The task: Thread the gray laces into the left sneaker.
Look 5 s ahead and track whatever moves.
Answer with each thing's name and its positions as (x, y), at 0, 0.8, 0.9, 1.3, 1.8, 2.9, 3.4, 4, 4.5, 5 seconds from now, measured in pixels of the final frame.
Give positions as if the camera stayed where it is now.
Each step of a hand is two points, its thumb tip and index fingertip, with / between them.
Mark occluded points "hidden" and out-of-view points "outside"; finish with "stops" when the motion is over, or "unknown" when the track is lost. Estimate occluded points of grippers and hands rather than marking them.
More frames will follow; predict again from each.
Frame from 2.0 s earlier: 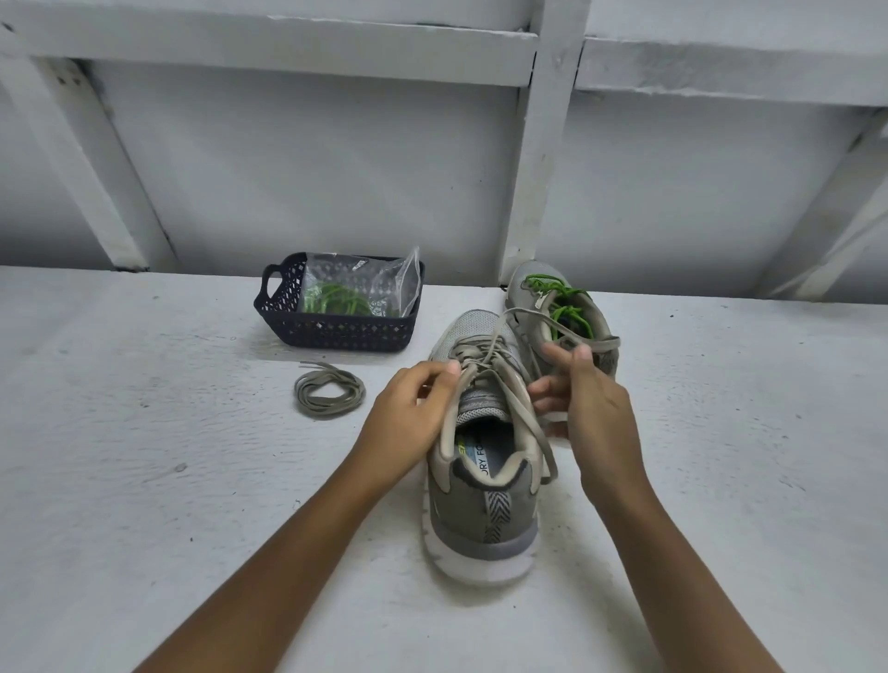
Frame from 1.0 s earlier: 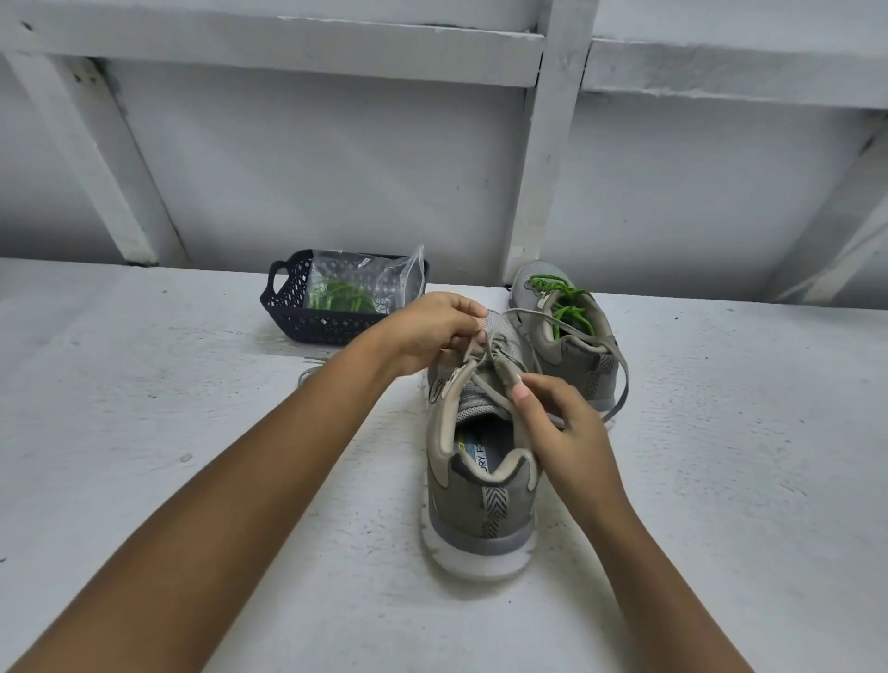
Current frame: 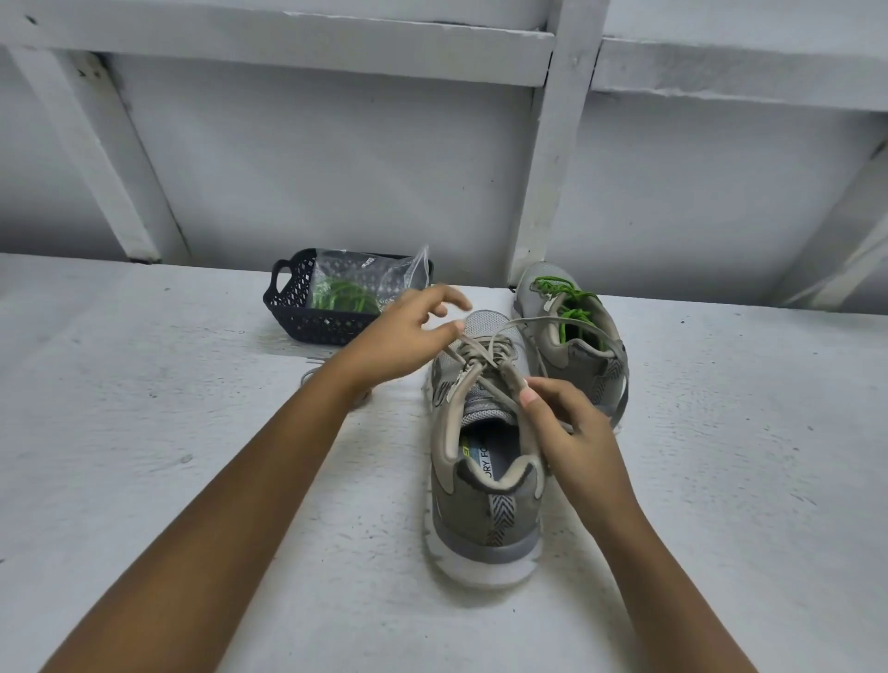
gray shoelace: (486, 354) (484, 361) (482, 361) (481, 362) (475, 362) (480, 360) (488, 355) (491, 363) (497, 368) (490, 364)
left hand: (466, 322)/(476, 312) (459, 362)/(466, 366) (447, 347)/(454, 353) (447, 352)/(455, 340) (397, 322)/(401, 309) (407, 329)/(420, 333) (447, 366)/(454, 355) (472, 373)/(471, 382) (479, 409)/(473, 346) (468, 413)/(464, 362)
right hand: (522, 390)/(515, 378) (522, 389)/(515, 376) (522, 389)/(515, 376) (522, 389)/(515, 378) (524, 390)/(517, 377) (519, 389)/(512, 380) (527, 334)/(510, 315) (506, 384)/(504, 388) (521, 360)/(527, 384) (516, 345)/(510, 365)

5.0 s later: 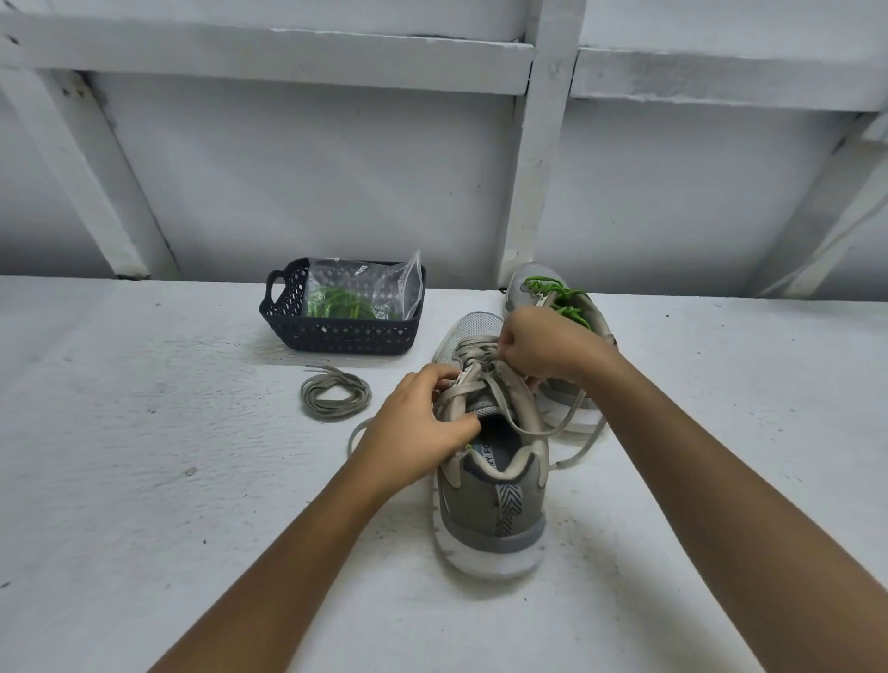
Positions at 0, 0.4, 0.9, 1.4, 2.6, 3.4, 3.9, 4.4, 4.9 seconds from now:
gray shoelace: (487, 364) (493, 361) (497, 364) (494, 355) (503, 351) (515, 347) (514, 347) (504, 350) (501, 351)
right hand: (511, 344)/(506, 363) (519, 331)/(519, 354) (514, 325)/(518, 355) (515, 305)/(520, 341) (519, 327)/(523, 352) (561, 274)/(554, 293) (561, 286)/(551, 310) (541, 316)/(533, 349) (514, 348)/(516, 355)

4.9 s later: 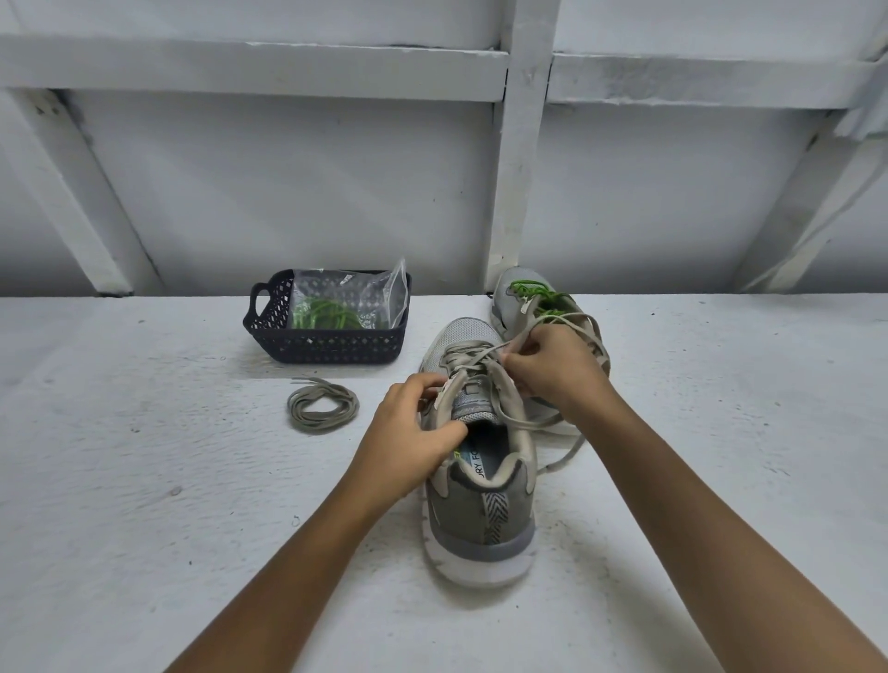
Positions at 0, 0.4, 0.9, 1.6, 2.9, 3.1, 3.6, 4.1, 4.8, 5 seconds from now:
gray shoelace: (487, 357) (484, 360) (494, 355) (483, 359) (483, 358) (476, 356) stops
left hand: (460, 419)/(452, 372) (460, 422)/(452, 373) (464, 412)/(453, 372) (457, 366)/(458, 370) (459, 357)/(456, 365) (439, 331)/(436, 333) (456, 361)/(458, 365) (413, 330)/(427, 314) (382, 324)/(379, 319) (440, 360)/(443, 350)
right hand: (500, 353)/(502, 360) (511, 358)/(490, 365) (539, 330)/(542, 364) (503, 347)/(497, 367) (505, 369)/(497, 387) stops

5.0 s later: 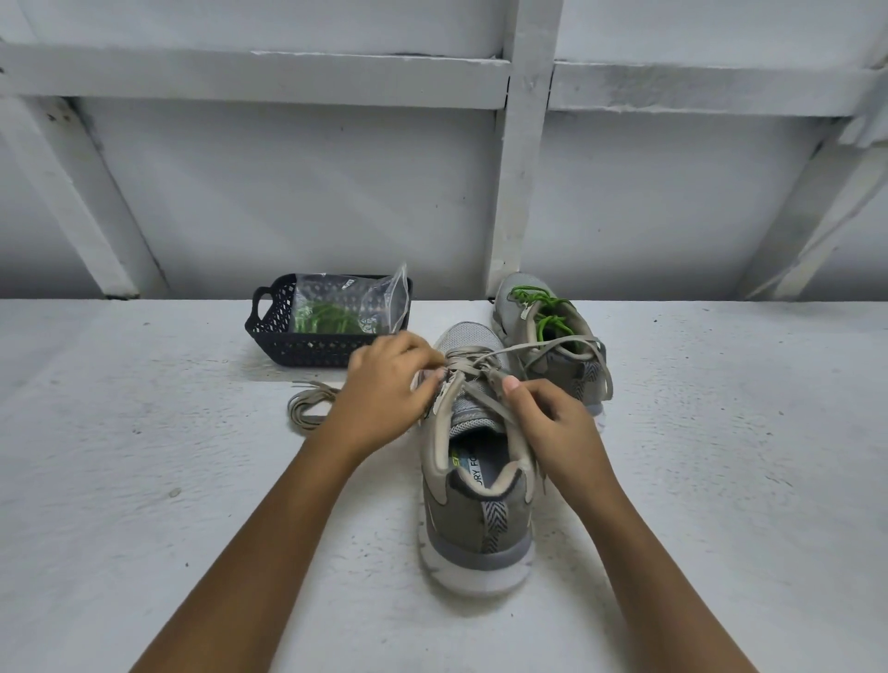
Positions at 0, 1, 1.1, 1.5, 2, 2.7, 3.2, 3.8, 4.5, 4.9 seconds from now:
gray shoelace: (472, 364) (466, 363) (465, 363) (465, 363) (465, 364) (447, 372) (442, 375) (467, 364) (477, 372) (486, 376)
coiled gray shoelace: (311, 408) (311, 408) (311, 408) (311, 408) (315, 404) (319, 401) (292, 389) (281, 392) stops
left hand: (438, 365)/(442, 355) (382, 342)/(374, 339) (397, 348)/(397, 333) (418, 349)/(423, 354) (408, 408)/(422, 427) (310, 412)/(315, 403) (288, 393)/(285, 377) (430, 377)/(435, 369) (476, 395)/(475, 394) (459, 425)/(485, 365)
right hand: (506, 379)/(497, 398) (506, 377)/(496, 402) (506, 376)/(496, 400) (506, 377)/(497, 401) (506, 377)/(496, 399) (508, 376)/(496, 403) (504, 376)/(493, 403) (529, 354)/(528, 336) (487, 401)/(508, 431) (489, 344)/(492, 359)

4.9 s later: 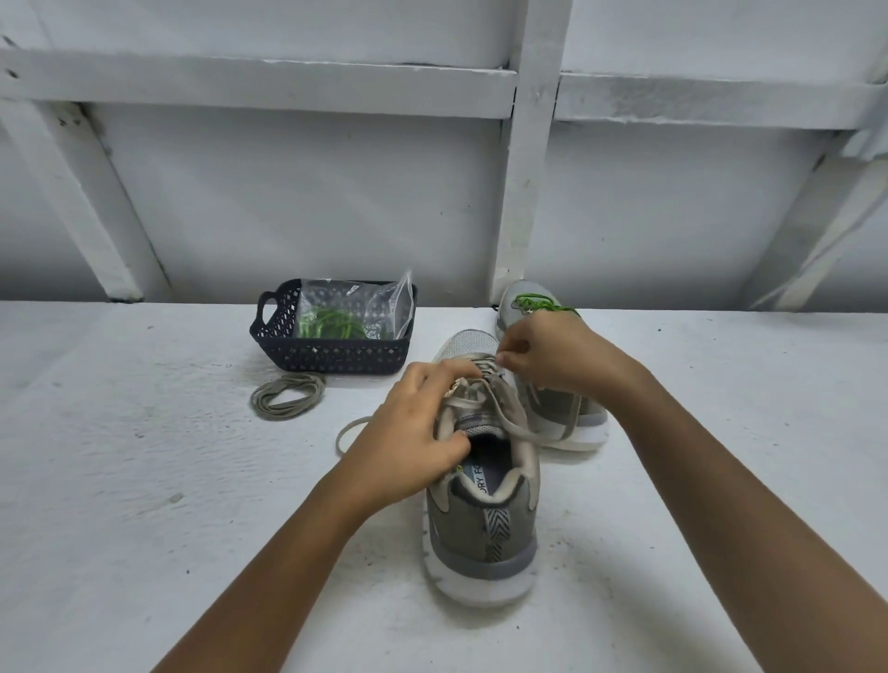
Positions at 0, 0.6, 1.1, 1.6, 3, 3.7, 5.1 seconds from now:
left hand: (464, 432)/(491, 372) (463, 429)/(454, 380) (465, 430)/(455, 380) (461, 426)/(451, 378) (467, 433)/(446, 375) (466, 431)/(445, 371) (444, 423)/(453, 430)
right hand: (495, 351)/(497, 366) (505, 352)/(509, 359) (501, 362)/(501, 372) (496, 352)/(502, 368) (496, 322)/(505, 358) (472, 327)/(498, 369) (548, 275)/(533, 292)

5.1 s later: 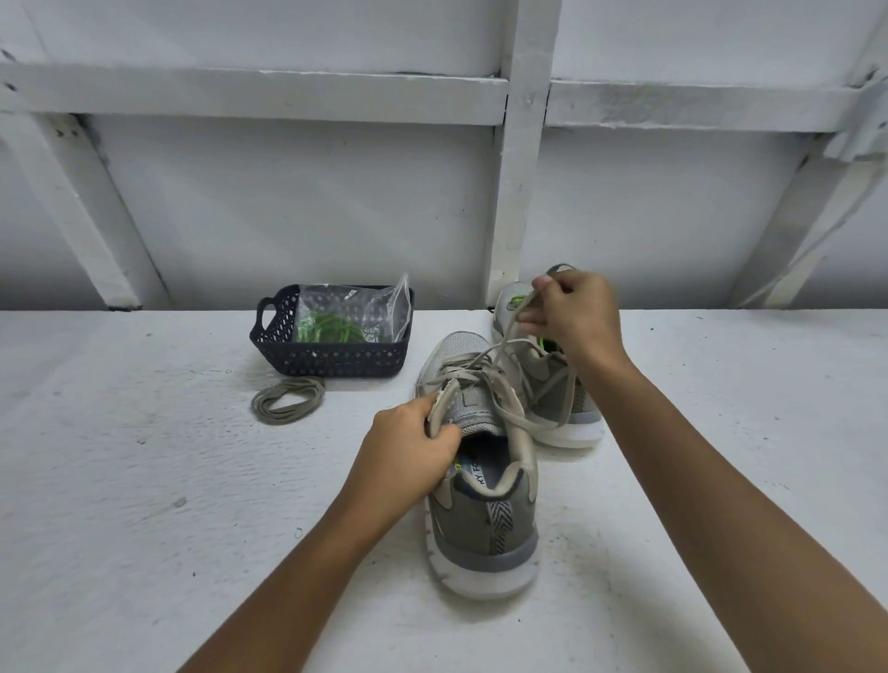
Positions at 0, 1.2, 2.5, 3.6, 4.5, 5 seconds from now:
gray shoelace: (491, 366) (476, 368) stops
left hand: (444, 423)/(452, 430) (443, 361)/(454, 379) (445, 363)/(448, 370) (414, 336)/(426, 327) (413, 338)/(413, 341) (440, 365)/(437, 367)
right hand: (542, 277)/(528, 294) (503, 363)/(523, 400) (497, 386)/(501, 394) stops

